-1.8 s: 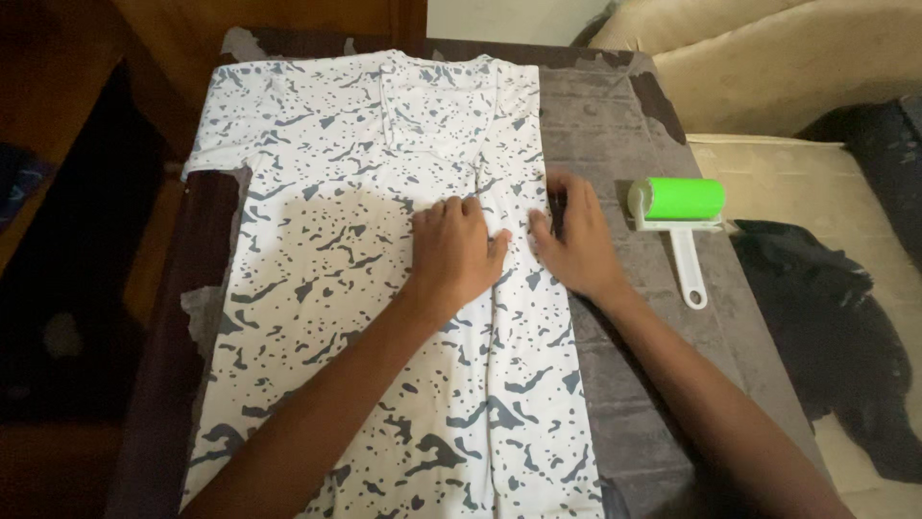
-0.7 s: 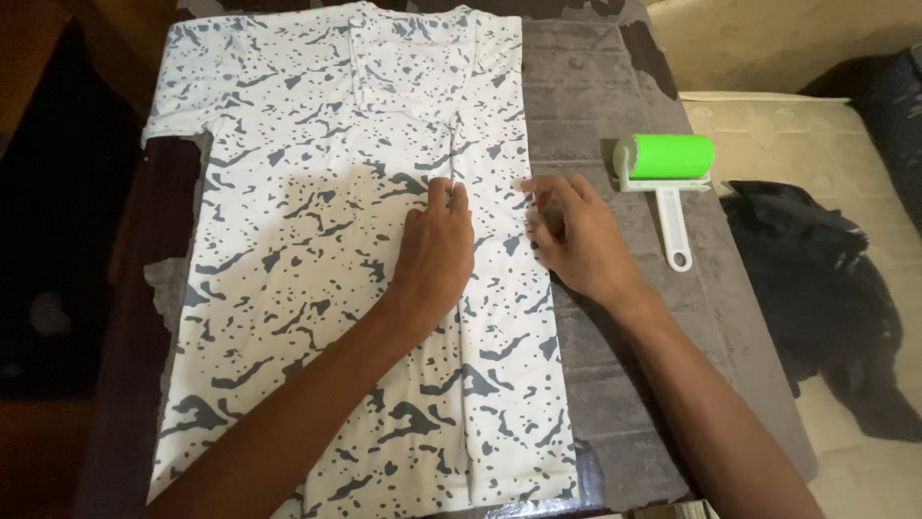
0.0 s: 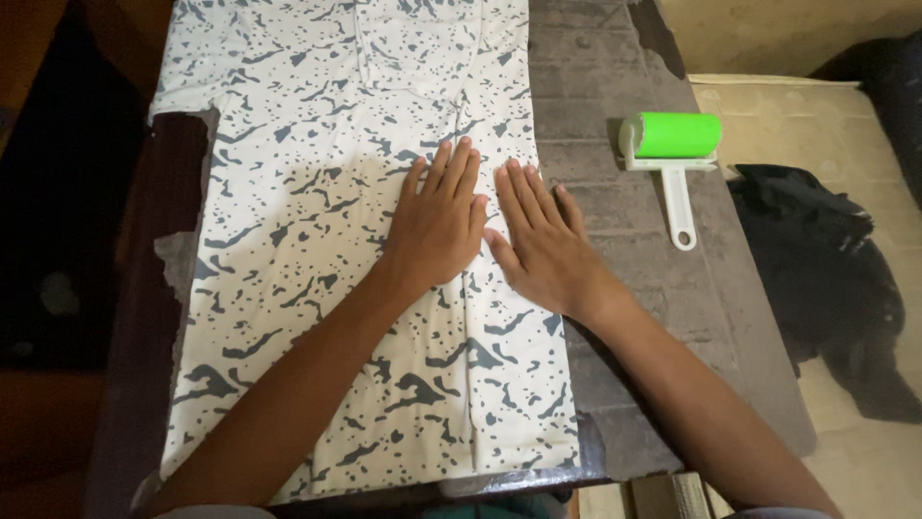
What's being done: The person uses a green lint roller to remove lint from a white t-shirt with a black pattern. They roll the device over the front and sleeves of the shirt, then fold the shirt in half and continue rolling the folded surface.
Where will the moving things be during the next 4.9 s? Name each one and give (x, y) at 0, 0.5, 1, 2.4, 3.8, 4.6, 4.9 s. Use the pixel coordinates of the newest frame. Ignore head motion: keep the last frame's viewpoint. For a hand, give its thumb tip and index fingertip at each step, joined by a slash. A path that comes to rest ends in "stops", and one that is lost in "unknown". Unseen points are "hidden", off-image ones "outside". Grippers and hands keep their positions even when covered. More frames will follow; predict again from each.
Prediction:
green lint roller with white handle: (673, 154) (673, 154) (673, 154) (551, 443) (541, 336) (542, 378) (520, 283)
left hand: (481, 202)/(471, 156) (470, 197)/(468, 157) (532, 337)/(529, 270) (461, 402)/(473, 353) (476, 385)/(471, 349) (480, 394)/(458, 364) (476, 396)/(446, 330)
right hand: (493, 234)/(506, 170) (485, 434)/(473, 327) outside/(499, 466) (573, 482)/(590, 471) (545, 374)/(537, 347) (542, 404)/(529, 369) (524, 353)/(525, 307)

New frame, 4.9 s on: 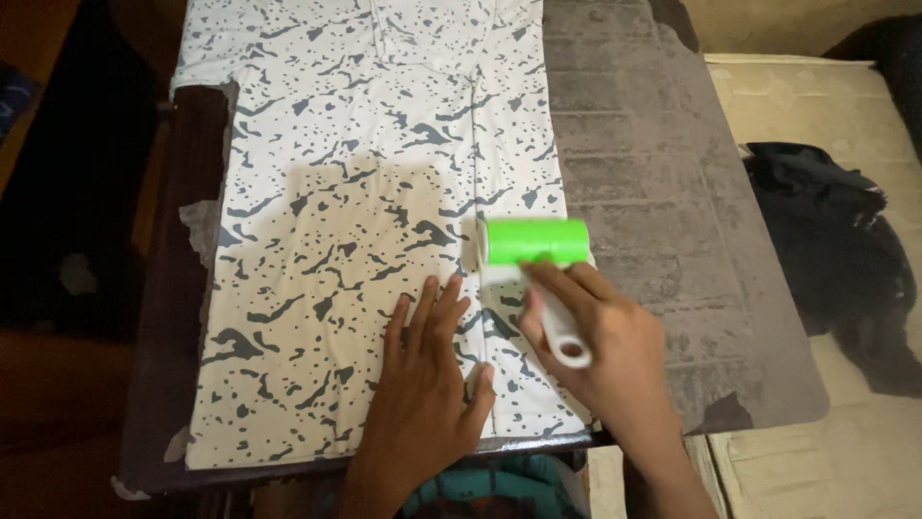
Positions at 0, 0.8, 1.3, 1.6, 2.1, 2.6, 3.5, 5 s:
green lint roller with white handle: (536, 257) (551, 324) (553, 369) (558, 414) (555, 386) (551, 342) (535, 257) (516, 182)
left hand: (489, 367)/(460, 302) (468, 360)/(466, 294) (467, 361)/(467, 296) (475, 364)/(483, 302) (474, 363)/(472, 303) (474, 360)/(473, 300) (514, 385)/(466, 301) (480, 223)/(451, 143)
right hand: (538, 327)/(540, 281) (548, 378)/(539, 338) (567, 420)/(550, 385) (593, 458)/(561, 425) (570, 405)/(552, 385) (564, 358)/(552, 335) (533, 296)/(530, 266) (539, 168)/(532, 168)

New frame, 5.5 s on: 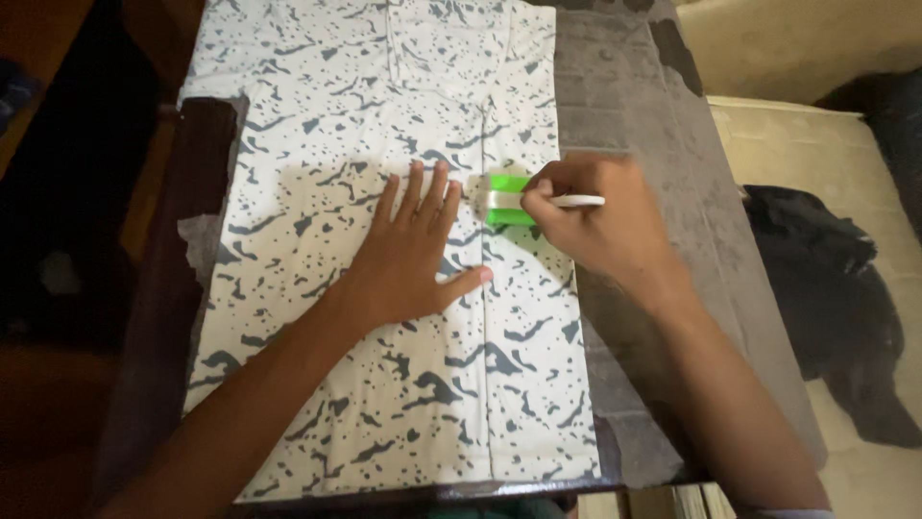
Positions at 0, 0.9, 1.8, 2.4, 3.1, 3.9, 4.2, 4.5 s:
green lint roller with white handle: (511, 200) (513, 100) (517, 78) (528, 5) (559, 33) outside (543, 4) outside
left hand: (486, 277)/(448, 183) (491, 156)/(473, 81) (500, 124)/(475, 69) (499, 110)/(473, 40) (502, 105)/(474, 35) stops
right hand: (544, 193)/(536, 196) (530, 92)/(529, 93) (528, 43)/(547, 48) outside outside outside outside outside

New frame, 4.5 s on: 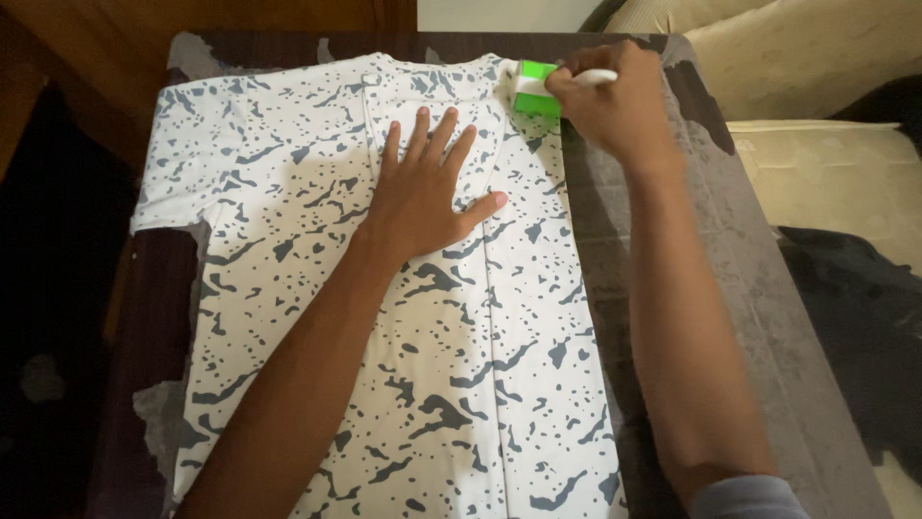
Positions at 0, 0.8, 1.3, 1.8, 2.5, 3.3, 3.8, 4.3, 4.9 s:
green lint roller with white handle: (539, 88) (561, 136) (548, 100) (556, 65) (507, 138) (483, 122) (478, 147) (459, 105) (468, 123)
left hand: (501, 202)/(467, 131) (423, 144)/(390, 105) (498, 197)/(493, 150) (432, 132)/(394, 102) (400, 133)/(386, 93) (389, 133)/(386, 105) (407, 142)/(391, 101) (403, 139)/(377, 97) (404, 139)/(403, 102)
right hand: (553, 75)/(561, 71) (573, 89)/(582, 104) (563, 80)/(581, 86) (568, 78)/(579, 73) (531, 98)/(545, 98) (511, 98)/(520, 98) (502, 110)/(510, 110) (465, 110)/(472, 126) (532, 80)/(523, 78)

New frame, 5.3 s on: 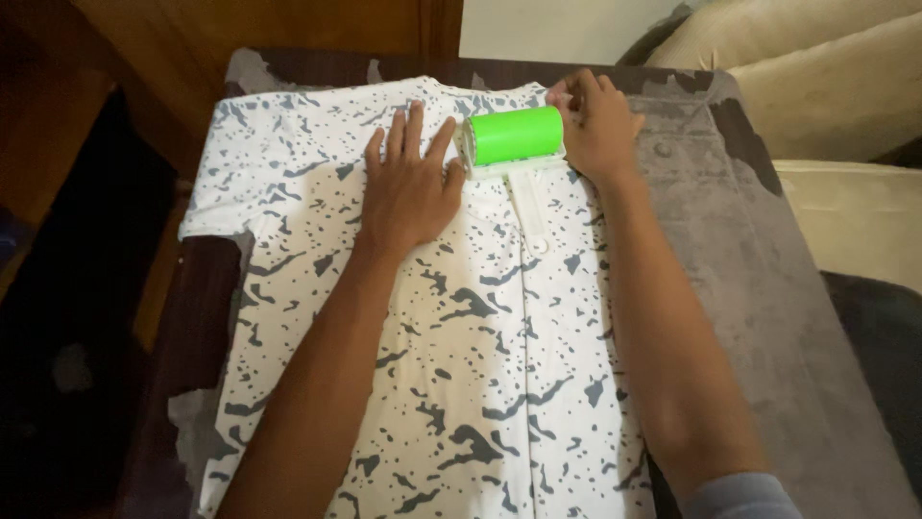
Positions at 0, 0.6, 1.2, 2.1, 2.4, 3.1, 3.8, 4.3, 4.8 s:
green lint roller with white handle: (517, 150) (517, 150) (517, 150) (514, 147) (523, 157) (499, 130) (505, 149) (472, 157) (478, 165)
left hand: (455, 165)/(447, 122) (450, 145)/(456, 123) (445, 148)/(432, 113) (433, 145)/(422, 105) (432, 145)/(421, 106) (427, 145)/(419, 107) (411, 142)/(397, 106) (392, 147)/(402, 108) (390, 153)/(399, 106)
right hand: (550, 105)/(558, 95) (531, 94)/(546, 97) (552, 79)/(555, 87) (528, 223)/(545, 99) (567, 159)/(555, 147) (529, 147)/(523, 136) (544, 149)/(551, 137) (500, 166)/(514, 151) (508, 159)/(523, 142)

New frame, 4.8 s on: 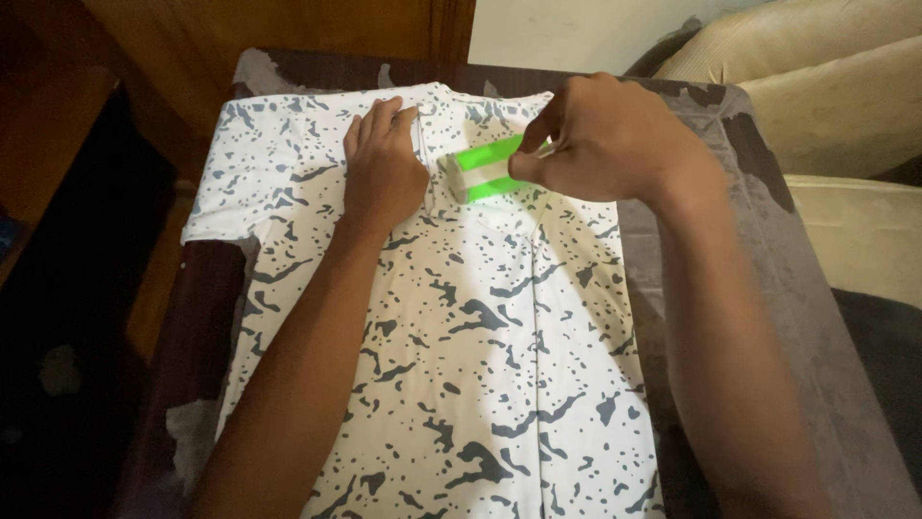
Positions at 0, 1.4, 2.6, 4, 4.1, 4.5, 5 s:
green lint roller with white handle: (488, 170) (475, 146) (503, 160) (491, 128) (492, 130) (490, 126) (507, 178)
left hand: (401, 157)/(411, 110) (413, 165)/(411, 110) (428, 146)/(416, 108) stops
right hand: (520, 165)/(535, 148) (502, 164)/(508, 149) (536, 167)/(543, 154) (511, 146)/(518, 130) (514, 146)/(522, 138) (521, 154)/(528, 141) (530, 171)/(541, 153)

